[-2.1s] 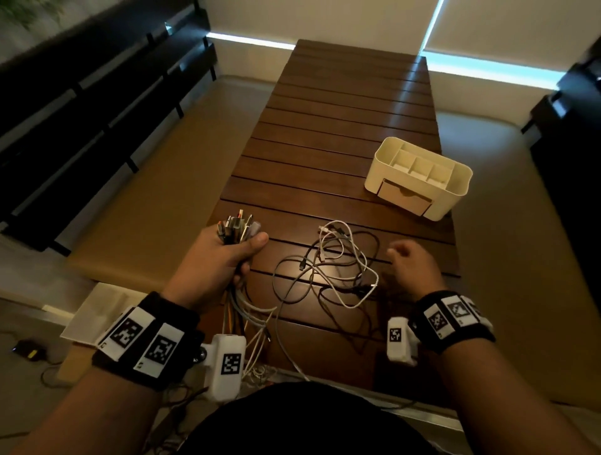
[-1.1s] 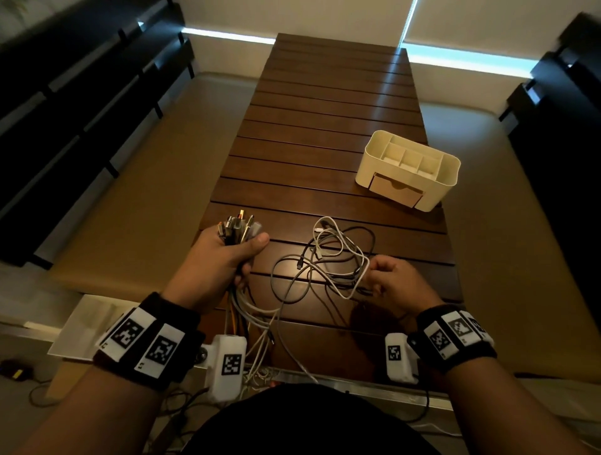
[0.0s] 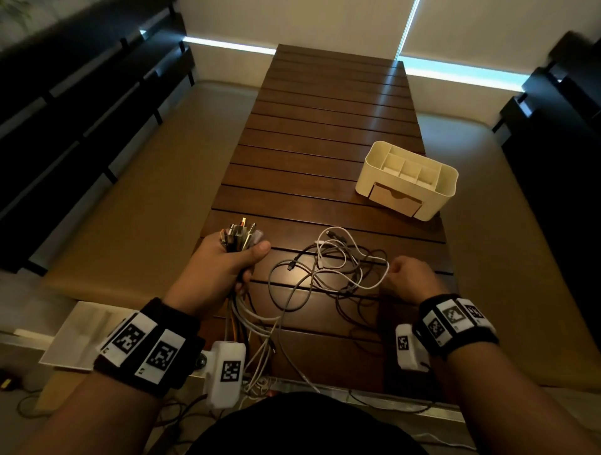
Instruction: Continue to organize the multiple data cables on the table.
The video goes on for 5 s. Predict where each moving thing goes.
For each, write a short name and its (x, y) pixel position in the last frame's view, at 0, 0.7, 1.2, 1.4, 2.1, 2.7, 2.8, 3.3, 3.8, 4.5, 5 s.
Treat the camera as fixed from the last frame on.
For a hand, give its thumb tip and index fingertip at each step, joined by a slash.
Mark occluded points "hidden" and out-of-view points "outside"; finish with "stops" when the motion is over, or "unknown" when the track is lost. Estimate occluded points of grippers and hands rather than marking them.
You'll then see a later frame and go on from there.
bundle of data cables: (240, 238) (240, 238) (229, 236) (234, 236) (234, 237) (246, 243) (248, 243) (263, 235) (283, 244) stops
black cable: (353, 274) (349, 273) (350, 273) (349, 270) (347, 272) (357, 282) (355, 282) (334, 296) (322, 314) (319, 328) (319, 331)
white cable: (344, 260) (343, 257) (343, 257) (341, 254) (330, 254) (335, 260) (333, 258) (341, 290) stops
left hand: (268, 242)/(260, 249) (267, 242)/(258, 248) (256, 239)/(249, 244) (260, 239)/(254, 243) (260, 241)/(253, 248) (271, 249)/(264, 253) (275, 248)/(266, 254) (288, 239)/(286, 241) (310, 258)/(308, 254) (306, 251)/(311, 244) (307, 254)/(314, 252)
right hand: (389, 274)/(391, 279) (387, 243)/(386, 243) (394, 259)/(393, 267) (383, 250)/(377, 258) (376, 249)/(352, 220) (387, 226)/(385, 226) (381, 226)/(381, 206) (323, 274)/(314, 264) (321, 243)/(314, 238) (315, 242)/(307, 231) (311, 243)/(309, 234)

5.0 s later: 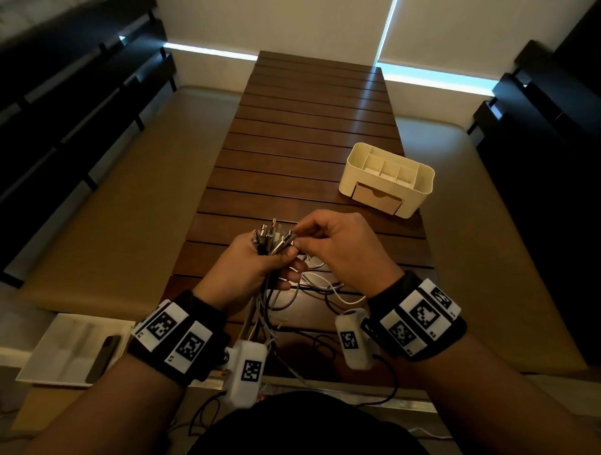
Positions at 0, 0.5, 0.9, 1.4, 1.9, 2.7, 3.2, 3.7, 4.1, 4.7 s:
bundle of data cables: (271, 240) (251, 226) (251, 225) (178, 201) (272, 238) (250, 235) (291, 249) (235, 236) (284, 244) (228, 223)
black cable: (305, 324) (297, 310) (299, 310) (284, 254) (296, 287) (292, 251) (291, 292) (304, 236) (297, 283) (288, 237)
white cable: (325, 282) (325, 282) (325, 282) (325, 282) (325, 282) (325, 282) (325, 282) (329, 253) (321, 271) (333, 258)
left hand: (292, 250)/(298, 248) (273, 226)/(277, 231) (274, 226)/(280, 228) (206, 191)/(201, 199) (299, 243)/(296, 251) (269, 248)/(268, 249) (310, 261)/(304, 266) (249, 246)/(250, 249) (302, 253)/(300, 254) (248, 231)/(248, 227)
right hand: (296, 239)/(293, 230) (266, 273)/(268, 270) (263, 278)/(268, 272) (327, 261)/(326, 266) (301, 243)/(299, 245) (313, 248)/(316, 256) (307, 252)/(306, 259) (354, 212)/(350, 217) (303, 238)/(301, 239) (337, 225)/(337, 234)

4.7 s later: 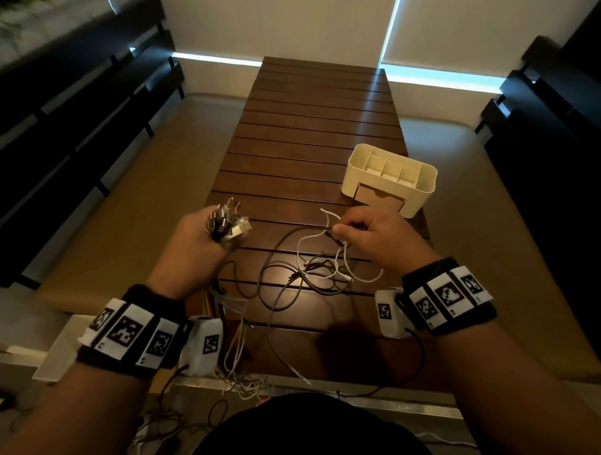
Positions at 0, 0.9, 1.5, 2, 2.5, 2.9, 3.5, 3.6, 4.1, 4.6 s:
bundle of data cables: (227, 223) (232, 224) (252, 216) (243, 225) (235, 259) (219, 305) (216, 281) (203, 268) (214, 257) (210, 270)
black cable: (286, 236) (292, 234) (306, 220) (311, 205) (293, 238) (278, 323) (257, 354) (252, 360) hidden hidden
white cable: (331, 257) (320, 251) (330, 314) stops
left hand: (247, 231)/(247, 227) (251, 230)/(243, 235) (268, 223)/(268, 227) (263, 233)/(262, 237) (259, 273)/(250, 280) (240, 327)/(232, 332) (232, 295)/(230, 299) (223, 277)/(222, 281) (245, 264)/(241, 273) (239, 275)/(228, 287)
right hand: (334, 224)/(335, 234) (336, 218)/(333, 221) (338, 231)/(332, 226) (343, 218)/(342, 211) (325, 231)/(324, 247) (301, 355)/(322, 376) (275, 381)/(287, 386) (286, 398)/(304, 389) (220, 373)/(221, 304) (242, 356)/(238, 327)

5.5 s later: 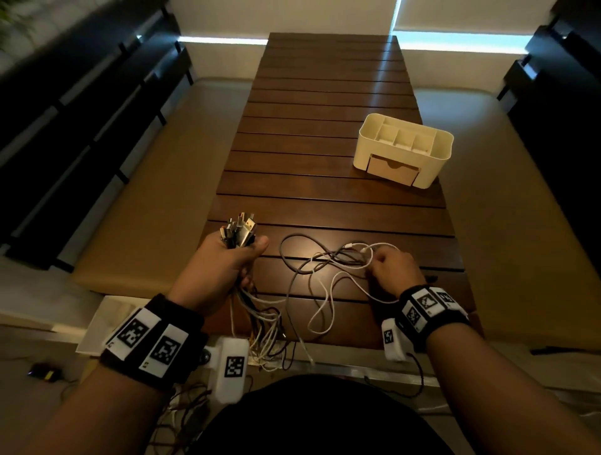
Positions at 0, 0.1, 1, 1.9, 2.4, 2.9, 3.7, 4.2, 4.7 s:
bundle of data cables: (239, 233) (234, 233) (226, 235) (232, 232) (230, 226) (253, 219) (245, 218) (229, 219) (265, 229)
gray cable: (315, 262) (318, 258) (326, 249) (323, 244) (319, 241) (288, 268) (297, 252) (300, 200) (295, 255)
white cable: (343, 279) (338, 272) (314, 270) stops
left hand: (264, 241)/(253, 251) (260, 240)/(250, 247) (252, 240)/(245, 248) (258, 237)/(250, 243) (255, 225)/(262, 226) (275, 222)/(281, 222) (281, 228)/(272, 222) (253, 221)/(240, 233) (286, 236)/(274, 244)
right hand: (373, 256)/(372, 266) (373, 234)/(371, 243) (408, 245)/(408, 247) (360, 202)/(363, 193) (348, 195)/(349, 197) (282, 249)/(281, 247) (298, 224)/(297, 229) (344, 189)/(344, 193) (291, 220)/(290, 222)

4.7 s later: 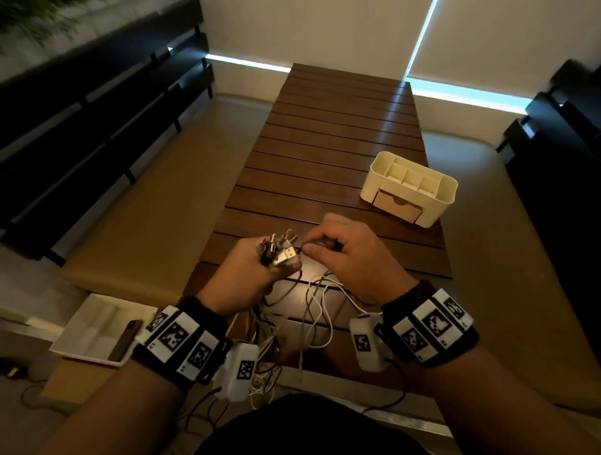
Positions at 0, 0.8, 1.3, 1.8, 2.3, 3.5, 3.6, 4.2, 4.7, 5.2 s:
bundle of data cables: (279, 251) (285, 254) (277, 248) (251, 236) (243, 232) (250, 239) (248, 234) (252, 247) (196, 228) (173, 249)
gray cable: (308, 281) (312, 281) (311, 282) (314, 249) (310, 235) (320, 233) (317, 246) (302, 293) (271, 323) (227, 344)
left hand: (298, 260)/(287, 267) (301, 263)/(293, 269) (300, 259)/(292, 268) (282, 249)/(269, 239) (270, 241)/(255, 248) (272, 250)/(271, 247) (270, 241)/(268, 229) (273, 274)/(278, 266) (222, 245)/(234, 238) (198, 273)/(212, 263)
right hand: (306, 245)/(304, 247) (317, 251)/(314, 252) (308, 250)/(304, 250) (326, 245)/(327, 249) (333, 237)/(331, 241) (360, 202)/(354, 196) (348, 212)/(342, 207) (306, 277)/(307, 277) (283, 341)/(281, 341) (238, 345)/(234, 341)

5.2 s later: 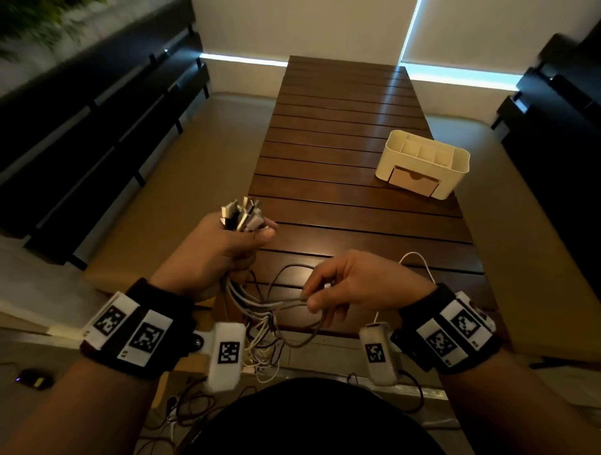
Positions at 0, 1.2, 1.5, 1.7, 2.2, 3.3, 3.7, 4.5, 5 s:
bundle of data cables: (241, 217) (227, 216) (257, 198) (265, 189) (318, 199) (344, 214) (342, 214) (339, 217) (334, 218)
white cable: (411, 267) (411, 267) (411, 267) (411, 267) (411, 267) (404, 297) (408, 295) (387, 285) (385, 285)
left hand: (270, 234)/(272, 231) (258, 224)/(259, 217) (290, 200)/(287, 198) (301, 187)/(294, 191) (352, 209)/(336, 214) (371, 232)/(357, 230) (368, 231)/(356, 230) (364, 235)/(352, 233) (360, 234)/(347, 232)
right hand: (308, 301)/(302, 299) (321, 317)/(320, 317) (279, 295)/(266, 255) (280, 268)/(276, 276) (356, 199)/(334, 159) (399, 262)/(400, 260) (432, 281)/(438, 277) (412, 258)/(413, 255) (423, 255)/(422, 259)

